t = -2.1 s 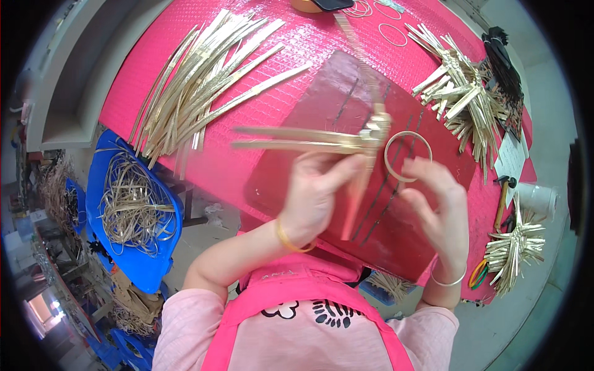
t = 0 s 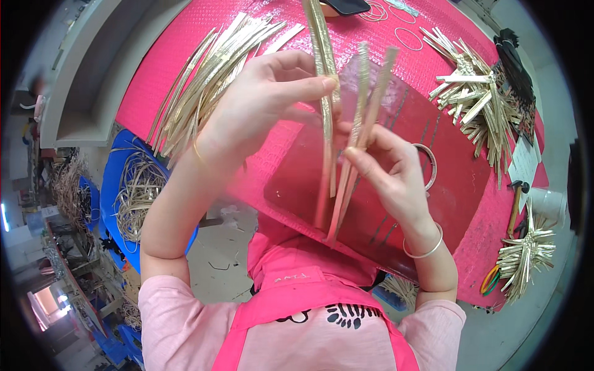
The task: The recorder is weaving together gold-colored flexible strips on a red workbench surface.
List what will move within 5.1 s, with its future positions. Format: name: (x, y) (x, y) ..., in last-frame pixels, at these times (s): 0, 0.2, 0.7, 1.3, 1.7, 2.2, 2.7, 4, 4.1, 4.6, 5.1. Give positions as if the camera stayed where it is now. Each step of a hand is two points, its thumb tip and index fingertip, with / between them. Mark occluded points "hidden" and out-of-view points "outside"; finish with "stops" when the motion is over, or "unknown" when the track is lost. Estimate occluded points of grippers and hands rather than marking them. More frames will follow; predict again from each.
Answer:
woven gold strip piece: (342, 121) (348, 108) (300, 110) (315, 115) (321, 116) (327, 125) (336, 125) (323, 122) (325, 121) (318, 120) (333, 126)
left hand: (338, 83)/(339, 80) (320, 90)/(324, 87) (275, 89)/(286, 89) (302, 114)/(303, 111) (316, 127)/(316, 115) (318, 123)/(323, 134) (308, 135)/(319, 113) (315, 134)/(323, 139) (317, 136)/(324, 138) (306, 132)/(321, 128) (322, 136)/(328, 121)
right hand: (348, 158)/(340, 143) (352, 119)/(350, 109) (332, 147)/(325, 133) (327, 127)/(326, 116) (330, 123)/(329, 113) (343, 133)/(348, 119) (343, 125)/(338, 121) (336, 145)/(332, 141) (338, 139)/(329, 137) (328, 134)/(336, 135) (339, 132)/(334, 136)

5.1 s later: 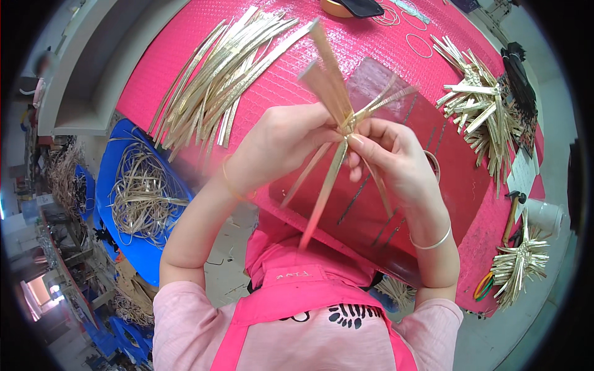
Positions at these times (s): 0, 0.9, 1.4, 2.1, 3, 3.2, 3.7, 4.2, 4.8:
woven gold strip piece: (347, 128) (337, 125) (339, 120) (339, 124) (342, 120) (338, 118) (338, 124) (340, 120) (347, 125)
left hand: (335, 138)/(343, 123) (329, 140)/(330, 143) (332, 134)/(339, 129) (335, 136)/(336, 125) (333, 133)/(337, 124) (336, 137)/(337, 126) (332, 144)/(338, 149) (322, 136)/(324, 124) (329, 132)/(338, 111)
right hand: (353, 134)/(346, 138) (353, 142)/(351, 135) (346, 141)/(346, 131) (350, 140)/(350, 136) (345, 129)/(345, 126) (345, 134)/(347, 136) (349, 151)/(350, 145) (345, 145)/(350, 145) (351, 138)/(344, 142)

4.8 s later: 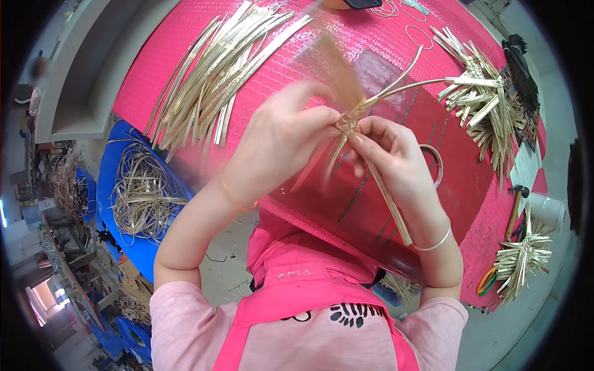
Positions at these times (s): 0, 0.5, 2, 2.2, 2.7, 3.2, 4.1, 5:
roll of masking tape: (432, 166) (432, 166) (426, 179) (423, 182) (426, 190) (432, 186) (428, 202) (410, 213)
woven gold strip piece: (349, 122) (346, 117) (394, 181) (381, 179) (372, 177) (378, 138) (399, 162) (359, 164)
left hand: (330, 129)/(339, 107) (340, 132)/(345, 119) (383, 200)/(390, 194) (372, 198)/(380, 196) (361, 196)/(368, 190) (369, 156)/(374, 153) (373, 164)/(366, 142) (356, 178)/(354, 169)
right hand: (352, 135)/(346, 138) (348, 133)/(346, 128) (429, 176)/(425, 153) (431, 172)/(431, 165) (383, 190)/(384, 171) (382, 168)/(383, 173) (386, 180)/(381, 173) (366, 180)/(371, 177)

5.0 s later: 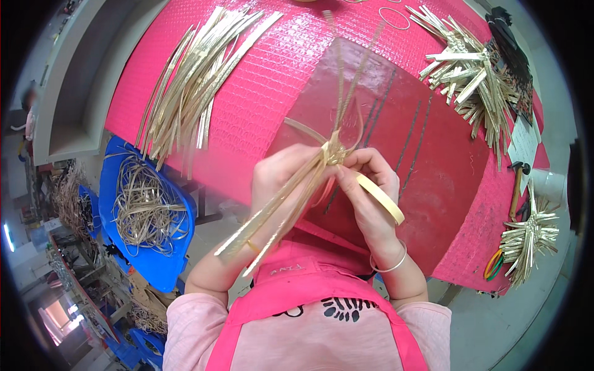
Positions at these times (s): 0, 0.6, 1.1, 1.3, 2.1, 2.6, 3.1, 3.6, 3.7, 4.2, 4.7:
roll of masking tape: (381, 198) (407, 191) (418, 203) (414, 198) (364, 96) (389, 153) (372, 170) (387, 197) (388, 195) (383, 193) (393, 186)
woven gold strip piece: (333, 153) (342, 134) (303, 99) (303, 99) (301, 117) (322, 125) (327, 128) (337, 132) (348, 135) (337, 139) (338, 132)
left hand: (327, 168)/(326, 158) (337, 149)/(348, 141) (364, 178)/(361, 152) (335, 190)/(336, 185) (310, 139)/(315, 129) (308, 147)/(319, 144) (316, 153)/(329, 148) (311, 148)/(328, 152) (318, 149)/(334, 153) (321, 165)/(322, 148) (333, 176)/(335, 157)
right hand: (339, 169)/(345, 165) (394, 160)/(392, 161) (430, 183)/(408, 126) (361, 179)/(361, 182) (304, 122)/(311, 113) (339, 143)/(331, 150) (326, 143)/(335, 129) (338, 169)/(358, 153) (344, 168)/(354, 155) (332, 168)/(338, 165) (346, 159)/(351, 156)

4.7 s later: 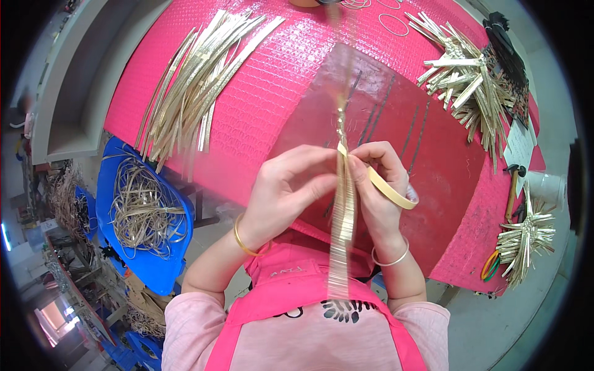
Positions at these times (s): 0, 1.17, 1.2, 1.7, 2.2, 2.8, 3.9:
roll of masking tape: (393, 188) (403, 184) stops
woven gold strip piece: (342, 134) (483, 83) (492, 73) hidden hidden hidden hidden
bundle of gold strips: hidden hidden hidden (235, 60) (326, 103) (332, 113) (326, 112)
bundle of gold strips: hidden hidden hidden hidden hidden (309, 61) (296, 112)
left hand: (336, 178)/(338, 160) (393, 165)/(396, 148) (388, 162)/(391, 144) (243, 65)/(238, 63) (257, 71)/(249, 70) (299, 53)/(301, 41) (290, 119)/(299, 107)
right hand: (347, 161)/(353, 158) (468, 98)/(461, 94) (488, 80)/(480, 80) (357, 106)/(352, 107) (327, 83)/(324, 91) (330, 107)/(308, 95) (332, 118)/(326, 105)

